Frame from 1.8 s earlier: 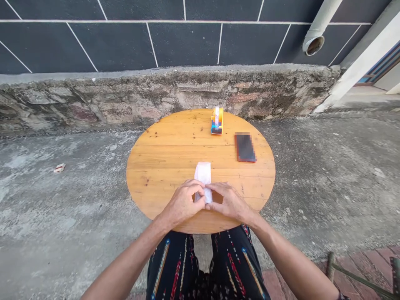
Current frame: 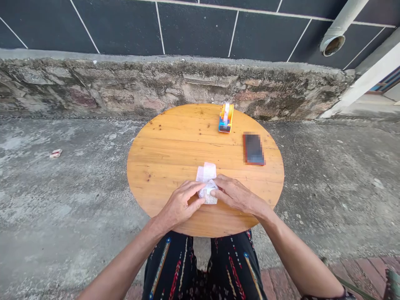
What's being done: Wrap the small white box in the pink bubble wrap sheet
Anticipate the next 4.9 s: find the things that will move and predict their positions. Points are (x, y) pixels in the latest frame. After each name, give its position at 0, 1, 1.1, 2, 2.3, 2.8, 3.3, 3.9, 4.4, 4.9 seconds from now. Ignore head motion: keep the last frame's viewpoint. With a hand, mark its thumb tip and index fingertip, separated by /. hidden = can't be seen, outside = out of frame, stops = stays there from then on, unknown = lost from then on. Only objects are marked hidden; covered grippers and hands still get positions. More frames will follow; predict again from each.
small white box: (208, 193) hidden hidden hidden hidden hidden (208, 200) (208, 201) (207, 201) (207, 197)
left hand: (205, 198)/(209, 186) (202, 183)/(201, 195) (208, 181)/(202, 193) (202, 187)/(200, 189) (201, 187)/(200, 190) (200, 188)/(200, 190) (200, 187)/(199, 189) (197, 189)/(196, 192) (198, 189)/(197, 191) (199, 188)/(201, 180)
right hand: (212, 191)/(212, 190) (210, 215)/(208, 198) (210, 215)/(208, 198) (212, 212)/(209, 197) (210, 214)/(207, 198) (210, 214)/(207, 197) (211, 210)/(205, 194) (210, 211)/(206, 197) (210, 211)/(205, 197) (211, 207)/(208, 197)

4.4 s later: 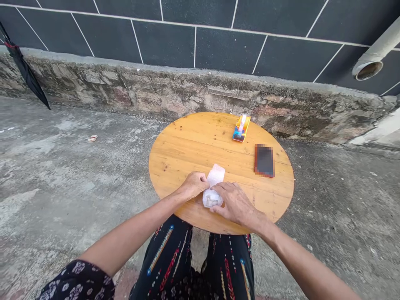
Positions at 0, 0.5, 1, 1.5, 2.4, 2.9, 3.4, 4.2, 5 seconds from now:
pink bubble wrap sheet: (214, 185) (214, 184) (213, 186) (213, 188) (211, 182) (213, 181) (212, 179) (211, 191) (211, 194)
small white box: (212, 198) (213, 194) (213, 198) (214, 199) (213, 192) (214, 182) (213, 182) (211, 195) (212, 196)
left hand: (206, 186)/(205, 187) (207, 185)/(209, 179) (208, 181)/(207, 185) (205, 185)/(203, 188) (208, 204)/(215, 185) (211, 189)/(218, 180) (211, 177)/(215, 177) (207, 199)/(207, 186) (204, 205)/(208, 189)

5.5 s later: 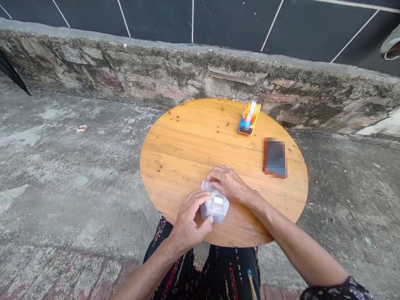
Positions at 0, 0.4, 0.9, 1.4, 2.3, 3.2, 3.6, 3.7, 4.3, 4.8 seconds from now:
left hand: (208, 217)/(213, 198) (208, 217)/(212, 198) (208, 212)/(211, 194) (210, 203)/(211, 190) (210, 207)/(212, 191) (212, 207)/(214, 192) (214, 201)/(214, 193) (213, 200)/(213, 194) (214, 201)/(217, 190) (213, 204)/(217, 192)
right hand: (212, 182)/(208, 183) (209, 184)/(206, 189) (229, 188)/(217, 187) (216, 207)/(210, 196) (222, 211)/(217, 195) (222, 208)/(214, 194) (221, 202)/(213, 194) (221, 199)/(214, 186) (224, 196)/(218, 185) (219, 183)/(213, 185)

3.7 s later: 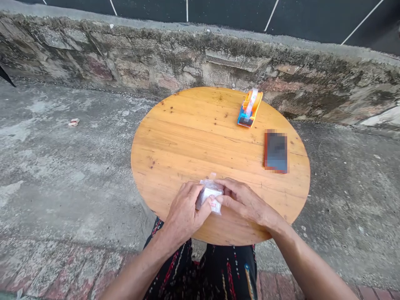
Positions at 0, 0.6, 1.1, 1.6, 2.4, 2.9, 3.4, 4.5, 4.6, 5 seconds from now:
left hand: (209, 198)/(209, 192) (210, 200)/(213, 188) (209, 203)/(213, 191) (209, 203)/(213, 190) (209, 199)/(214, 188) (209, 200)/(214, 188) (209, 199)/(214, 188) (210, 200)/(214, 188) (210, 200)/(214, 188) (209, 198)/(210, 181)
right hand: (217, 198)/(211, 183) (221, 194)/(214, 182) (216, 180)/(210, 182) (213, 184)/(210, 189) (219, 170)/(211, 174) (218, 170)/(213, 174) (217, 171)/(215, 176) (216, 175)/(211, 171) (216, 178)/(211, 175) (219, 183)/(214, 179)

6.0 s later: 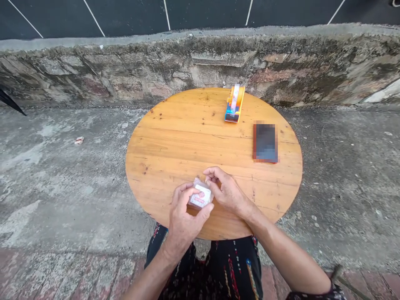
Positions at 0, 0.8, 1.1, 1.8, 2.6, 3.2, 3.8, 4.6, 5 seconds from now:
left hand: (206, 203)/(200, 194) (201, 208)/(199, 200) (202, 208)/(200, 200) (205, 204)/(205, 195) (205, 207)/(203, 199) (206, 205)/(203, 199) (211, 201)/(207, 194) (201, 202)/(202, 176) (206, 203)/(198, 174)
right hand: (209, 182)/(204, 175) (212, 187)/(206, 182) (209, 188)/(204, 184) (215, 207)/(200, 190) (213, 206)/(211, 185) (224, 202)/(220, 182) (228, 208)/(228, 187) (208, 203)/(218, 179) (214, 202)/(216, 178)

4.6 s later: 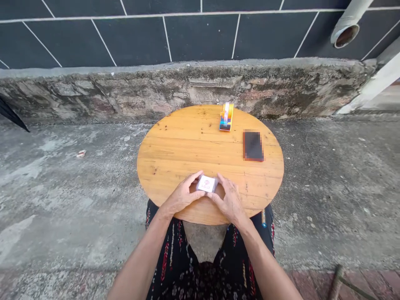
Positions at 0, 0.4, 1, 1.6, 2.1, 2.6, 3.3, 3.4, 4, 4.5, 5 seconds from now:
pink bubble wrap sheet: (207, 184) (207, 183) (207, 183) (207, 184) (207, 177) stops
small white box: (207, 184) (208, 183) (207, 182) (207, 183) (207, 176) (205, 176) (207, 175) stops
left hand: (204, 192)/(203, 171) (208, 192)/(200, 170) (201, 188)/(199, 170) (194, 182)/(198, 170) (188, 172)/(194, 163) (194, 165)/(202, 159) (192, 173)/(194, 167) (192, 172)/(194, 167) (189, 171)/(198, 162) (172, 177)/(179, 170) (175, 180)/(180, 173)
right hand: (209, 192)/(217, 174) (214, 190)/(215, 172) (212, 190)/(215, 172) (215, 181)/(216, 169) (219, 168)/(217, 158) (209, 167)/(209, 158) (225, 173)/(221, 163) (223, 174)/(221, 164) (211, 178)/(214, 164) (233, 174)/(231, 163) (235, 173)/(232, 164)

